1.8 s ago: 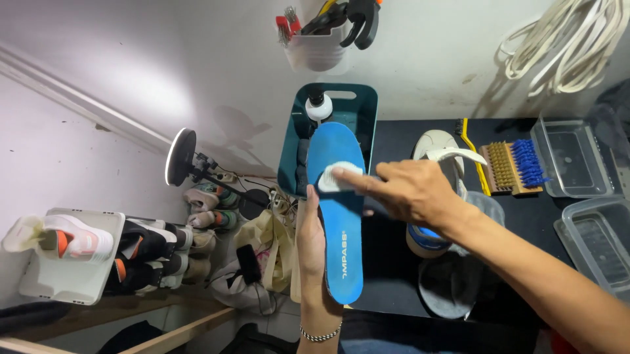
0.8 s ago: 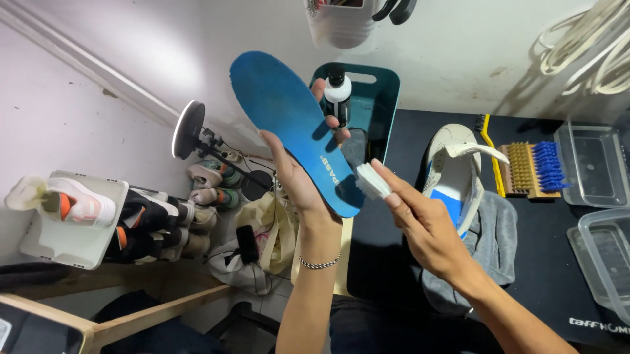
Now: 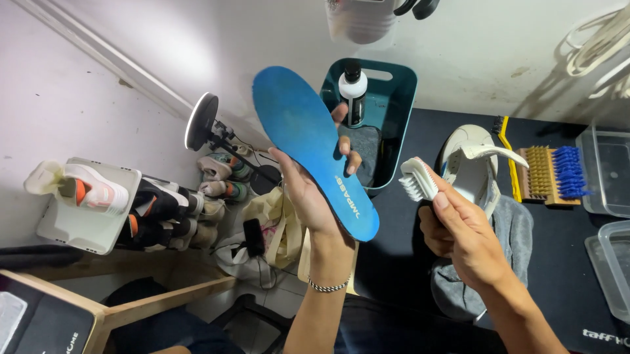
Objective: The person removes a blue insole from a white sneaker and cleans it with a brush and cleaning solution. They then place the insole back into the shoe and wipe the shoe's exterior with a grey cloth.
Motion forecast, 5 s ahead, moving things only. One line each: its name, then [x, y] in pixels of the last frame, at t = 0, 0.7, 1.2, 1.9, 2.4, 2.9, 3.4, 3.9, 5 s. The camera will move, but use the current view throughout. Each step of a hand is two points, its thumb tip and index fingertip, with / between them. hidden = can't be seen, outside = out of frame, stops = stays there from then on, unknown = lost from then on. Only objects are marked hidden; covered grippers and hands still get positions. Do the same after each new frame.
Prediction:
blue insole: [313, 149] [358, 157] [326, 164] [329, 166] [345, 177] [371, 199] [411, 215] [386, 251] [349, 214]
white brush with black handle: [420, 182] [415, 191] [413, 189] [397, 203] [428, 193] [432, 144] [484, 152] [413, 185] [403, 120]
left hand: [271, 152]/[327, 112] [338, 172]/[349, 143] [339, 181]/[343, 148] [311, 199]/[352, 162] [327, 201]/[370, 180] [348, 218]/[385, 204] [428, 247]/[361, 190] [355, 203]/[374, 166] [303, 159]/[334, 124]
right hand: [437, 196]/[416, 163] [402, 227]/[401, 197] [390, 229]/[403, 188] [415, 223]/[414, 180] [445, 209]/[435, 172] [440, 168]/[450, 130] [436, 196]/[450, 166] [407, 210]/[407, 188] [423, 138]/[415, 101]

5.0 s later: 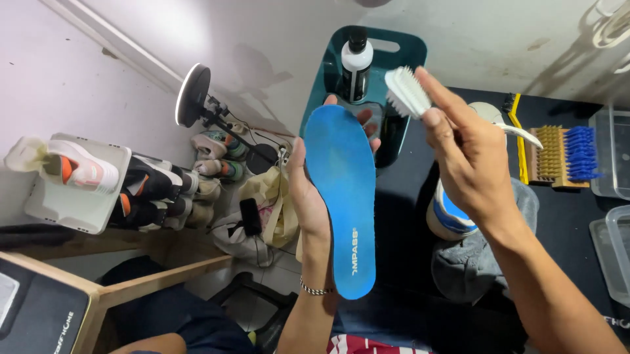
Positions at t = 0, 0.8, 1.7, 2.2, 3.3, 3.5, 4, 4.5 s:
blue insole: [346, 197] [336, 207] [431, 253] [469, 251] [509, 279] [511, 266] [491, 248] [458, 222]
white brush with black handle: [408, 95] [446, 236] [557, 213] stops
white sneaker with blue swoosh: [461, 187] [461, 187] [461, 187] [461, 187] [452, 175] [446, 179] stops
left hand: [298, 137]/[332, 98] [320, 200]/[316, 149] [398, 205]/[425, 192] [463, 154]/[452, 130] [445, 176]/[439, 187] [440, 187]/[433, 198] [440, 193]/[422, 197] [437, 230]/[449, 217]
right hand: [430, 115]/[422, 74] [452, 253]/[428, 224] [552, 263]/[554, 252] [503, 277]/[501, 253] [555, 285]/[532, 270] [552, 263]/[530, 252] [511, 232]/[498, 225] [476, 210]/[465, 196]

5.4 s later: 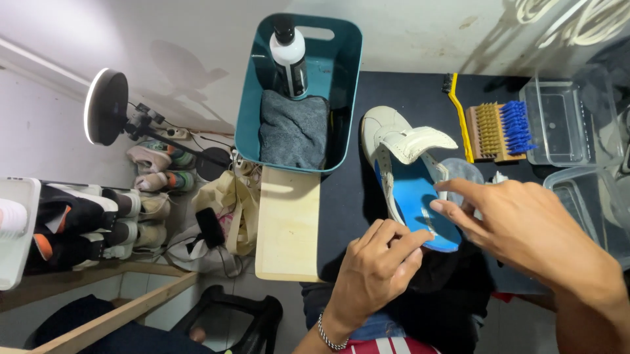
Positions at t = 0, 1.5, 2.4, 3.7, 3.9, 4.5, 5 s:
blue insole: [419, 202] [418, 192] [416, 192] [400, 194] [402, 192] [413, 194] [413, 194]
left hand: [417, 247]/[429, 235] [414, 213]/[372, 171] [402, 223]/[418, 211] [379, 219]/[376, 214] [376, 221]/[373, 216] [380, 224]/[376, 219] [381, 224]/[378, 219]
right hand: [440, 212]/[445, 197] [453, 224]/[418, 189] [425, 203]/[411, 197] [410, 218]/[428, 227] [422, 233]/[421, 225] [412, 261]/[405, 228] [422, 262]/[439, 244]

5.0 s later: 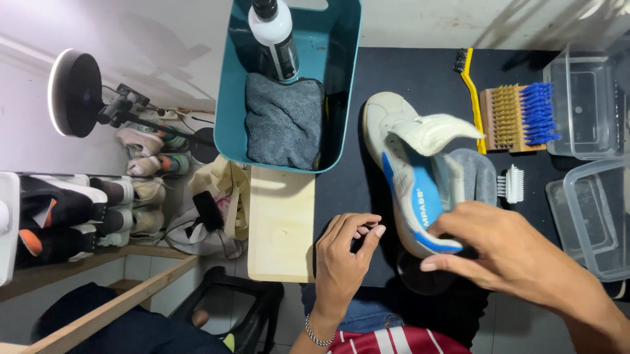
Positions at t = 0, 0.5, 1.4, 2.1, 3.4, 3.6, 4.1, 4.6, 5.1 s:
white sneaker with blue swoosh: [413, 172] [478, 170] [407, 185] [405, 190] [454, 204] [455, 209] [432, 205] [538, 234] outside
light grey cloth: [471, 192] [471, 192] [471, 192] [482, 227] [477, 205] stops
left hand: [383, 227]/[379, 221] [380, 227]/[380, 223] [384, 230]/[371, 214] [379, 206]/[387, 217] [411, 250]/[417, 213] [414, 253]/[419, 215] [396, 236]/[397, 235] [531, 323]/[503, 252] [502, 284]/[493, 220]
right hand: [426, 267]/[446, 247] [608, 202]/[515, 220] [451, 246]/[471, 223] [508, 256]/[489, 270] [434, 263]/[435, 245] [437, 265]/[437, 272] [451, 317]/[467, 262] [502, 327]/[562, 339] outside

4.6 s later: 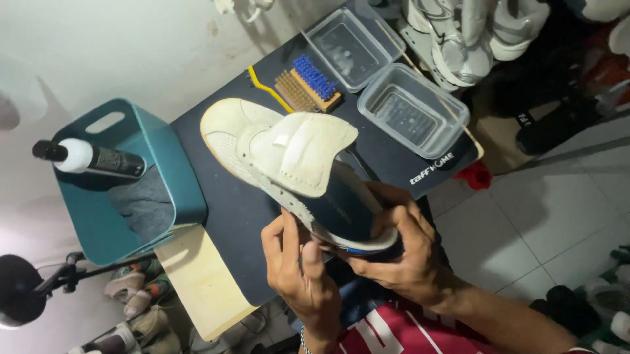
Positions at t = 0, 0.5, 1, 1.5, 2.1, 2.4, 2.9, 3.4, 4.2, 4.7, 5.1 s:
white sneaker with blue swoosh: [295, 175] outside [527, 126] [494, 92] hidden hidden hidden hidden hidden hidden hidden
light grey cloth: [322, 167] [322, 167] [322, 167] [322, 167] [322, 187] [297, 213] [278, 194] [278, 294] [268, 217] [290, 209] [301, 196]
left hand: [304, 243]/[287, 203] [367, 214]/[323, 174] [363, 213]/[324, 178] [362, 207]/[325, 175] [324, 210]/[320, 198] [242, 251]/[242, 247] [242, 256]/[232, 239] [195, 289]/[189, 271] [248, 246]/[253, 244] [245, 232]/[230, 230] [260, 211]/[267, 189]
right hand: [343, 252]/[376, 232] [627, 207]/outside [530, 165]/[556, 151] [494, 107]/[514, 93] [490, 98]/[512, 68] [518, 142]/[512, 143] [306, 211]/[260, 172] [283, 289]/[290, 284] [302, 214]/[298, 207] [333, 187]/[297, 160] [349, 206]/[320, 164]

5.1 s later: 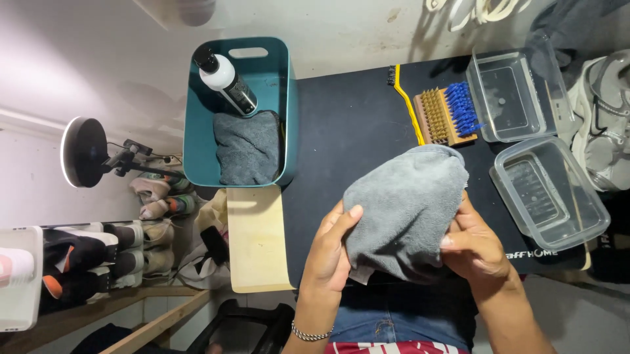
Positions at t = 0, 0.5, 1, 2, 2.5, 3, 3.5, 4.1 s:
light grey cloth: [406, 214] [421, 171] [419, 165] [388, 214] [351, 77] [342, 93] stops
left hand: [361, 208]/[372, 189] [328, 178]/[333, 157] [292, 178]/[273, 152] [364, 216]/[372, 202] [319, 137]/[328, 121] [258, 253]/[243, 245] [248, 235]/[251, 231] [243, 238]/[251, 234]
right hand: [444, 247]/[437, 194] [513, 195]/[555, 160] [533, 152]/[547, 117] [421, 228]/[446, 131] [407, 131]/[398, 118] [378, 256]/[376, 241] [380, 234]/[377, 231] [381, 233]/[375, 230]

